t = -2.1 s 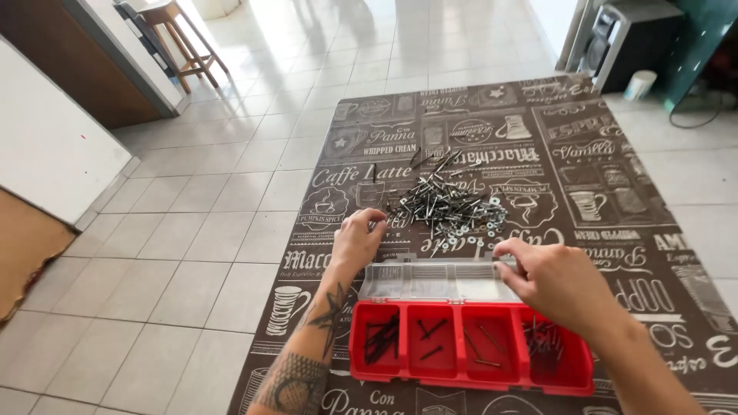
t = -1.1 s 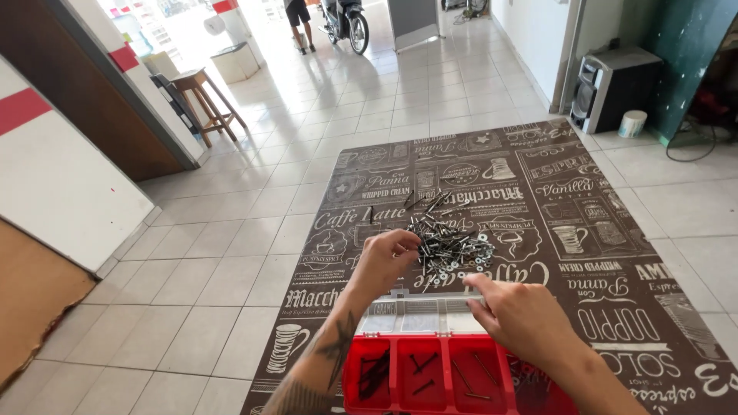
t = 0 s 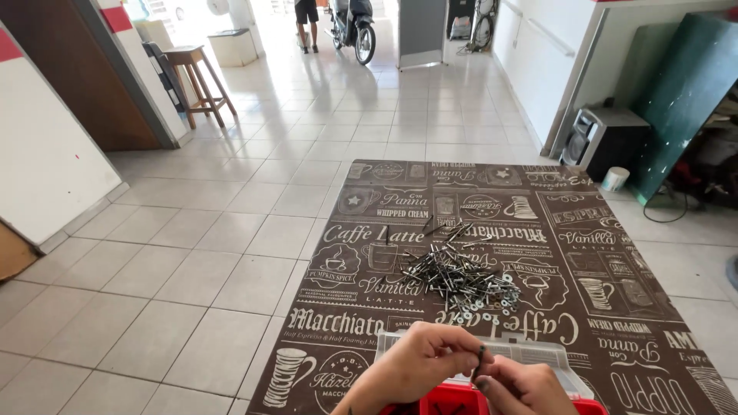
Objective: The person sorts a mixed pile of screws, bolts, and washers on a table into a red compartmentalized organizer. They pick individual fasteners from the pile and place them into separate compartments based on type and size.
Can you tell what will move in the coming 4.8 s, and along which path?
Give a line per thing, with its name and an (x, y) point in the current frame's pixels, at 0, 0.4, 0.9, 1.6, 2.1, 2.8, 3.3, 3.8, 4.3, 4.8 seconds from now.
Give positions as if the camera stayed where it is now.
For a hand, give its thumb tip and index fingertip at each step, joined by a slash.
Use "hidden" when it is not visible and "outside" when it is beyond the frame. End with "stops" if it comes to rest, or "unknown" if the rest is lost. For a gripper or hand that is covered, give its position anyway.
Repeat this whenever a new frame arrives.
long black screw: (477, 363) (486, 373) (480, 370) (479, 372) (485, 364) (432, 384) (475, 409) (464, 405) (475, 410) outside
left hand: (478, 361)/(490, 357) (483, 389)/(481, 376) (469, 378)/(472, 371) (465, 384)/(471, 365) unknown
right hand: (480, 380)/(476, 387) (492, 377)/(489, 367) (498, 372)/(493, 367) (494, 360)/(501, 359) (486, 366)/(494, 360) (485, 399)/(484, 384) (485, 414)/outside (499, 413)/(489, 409) (499, 414)/(487, 408) outside

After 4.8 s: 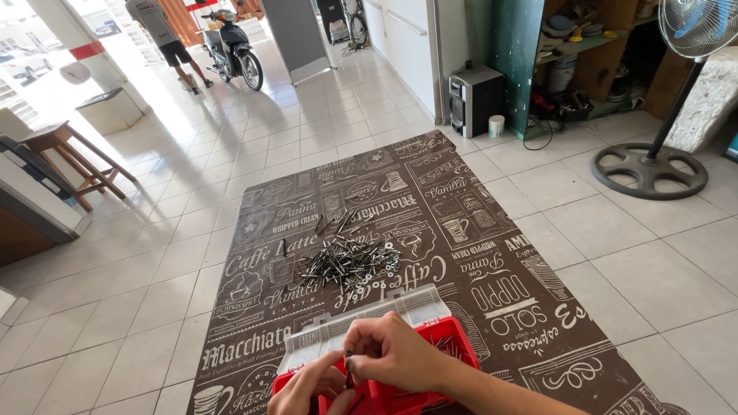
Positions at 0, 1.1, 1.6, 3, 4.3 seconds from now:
left hand: (353, 388)/(343, 355) (329, 387)/(346, 356) (341, 386)/(345, 359) (303, 346)/(306, 330) (318, 282)/(320, 269)
right hand: (353, 363)/(351, 365) (352, 361)/(346, 364) (347, 356)/(348, 359) (392, 285)/(396, 325) (385, 296)/(388, 315)

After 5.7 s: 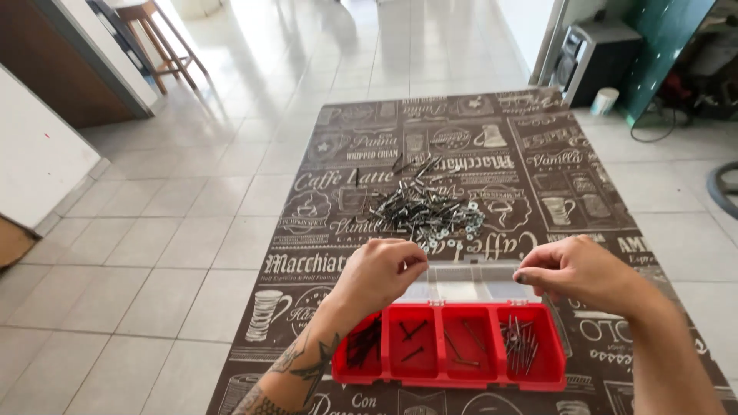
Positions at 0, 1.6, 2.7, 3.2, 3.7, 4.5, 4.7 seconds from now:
black screw: hidden hidden hidden hidden (429, 278) (443, 281) (447, 282)
left hand: (422, 263)/(426, 263) (438, 255)/(445, 245) unknown
right hand: (516, 280)/(521, 296) (472, 277)/(469, 269) unknown

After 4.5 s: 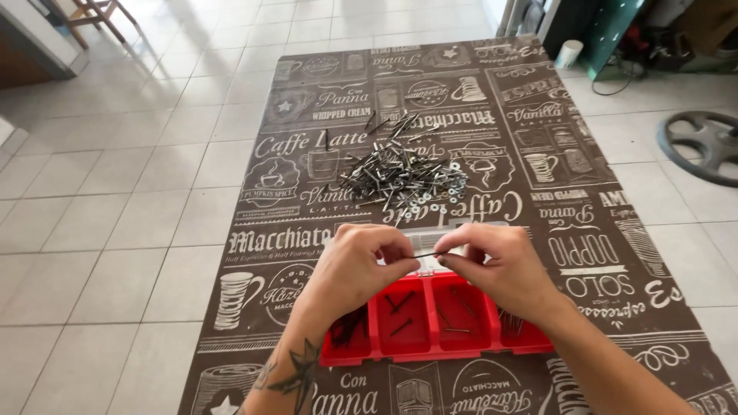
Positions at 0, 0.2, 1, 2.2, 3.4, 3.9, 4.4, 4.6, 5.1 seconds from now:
black screw: (424, 255) (429, 256) (396, 271) (379, 255) (399, 330) (390, 331) stops
left hand: (414, 265)/(414, 261) (419, 269)/(421, 266) (393, 285)/(379, 286) (373, 254)/(373, 258) (369, 284)/(370, 282) (350, 211)/(360, 203) (355, 214)/(356, 206) stops
right hand: (441, 258)/(431, 248) (442, 256)/(432, 246) (449, 258)/(446, 259) (437, 268)/(430, 258) (439, 277)/(433, 264) stops

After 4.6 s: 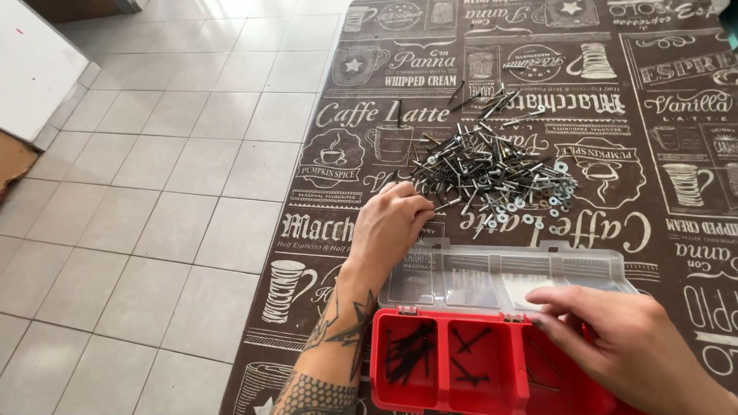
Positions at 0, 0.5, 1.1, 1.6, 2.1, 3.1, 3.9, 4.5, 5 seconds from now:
thin silver nail: (447, 204) (448, 204) (485, 248) (535, 307) (640, 374) hidden hidden hidden hidden
black flat-head screw: hidden (395, 179) (395, 179) (395, 179) (394, 183) (391, 190) (529, 327) (496, 332) (472, 335)
left hand: (432, 213)/(428, 210) (433, 211)/(429, 209) (496, 279)/(491, 282) (514, 299)/(502, 302) (450, 224)/(448, 228) (388, 198)/(397, 190) (529, 318)/(538, 319) (535, 353)/(542, 351) (458, 232)/(458, 227)
right hand: (542, 326)/(533, 303) (540, 319)/(530, 298) (551, 334)/(584, 339) (557, 323)/(549, 309) (645, 353)/(661, 364) (580, 315)/(569, 316) (547, 327)/(544, 312) (533, 342)/(521, 332) (627, 274)/(634, 239)

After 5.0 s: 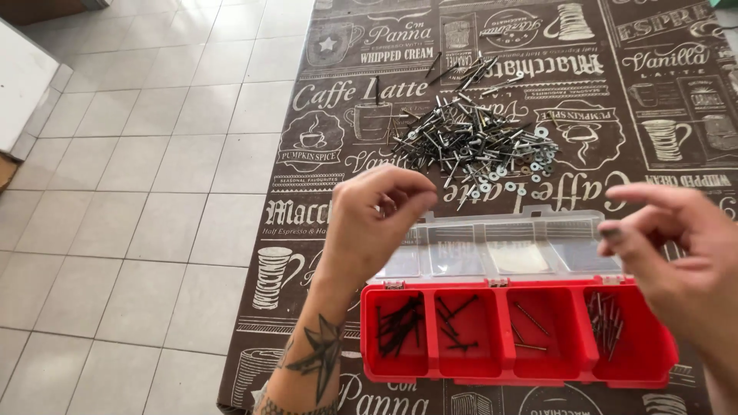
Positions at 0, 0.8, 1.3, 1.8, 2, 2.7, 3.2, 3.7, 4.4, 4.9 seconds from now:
silver rivet: hidden (528, 149) (530, 157) (504, 221) (501, 223) (507, 245) (599, 310) (600, 321) hidden hidden
left hand: (434, 201)/(434, 196) (418, 185)/(422, 182) (453, 208)/(457, 206) (480, 232)/(485, 224) (480, 237)/(480, 234) (484, 249)/(478, 247) (466, 227)/(461, 228) (469, 226)/(466, 231) (468, 226)/(463, 230) (453, 211)/(452, 214)
right hand: (603, 228)/(608, 193) (536, 151)/(534, 145) (534, 174)/(531, 177) (496, 234)/(485, 231) (495, 242)/(486, 228) (534, 254)/(525, 245) (623, 325)/(596, 297) (648, 333)/(594, 306) (628, 290)/(580, 272) (561, 179)/(557, 168)

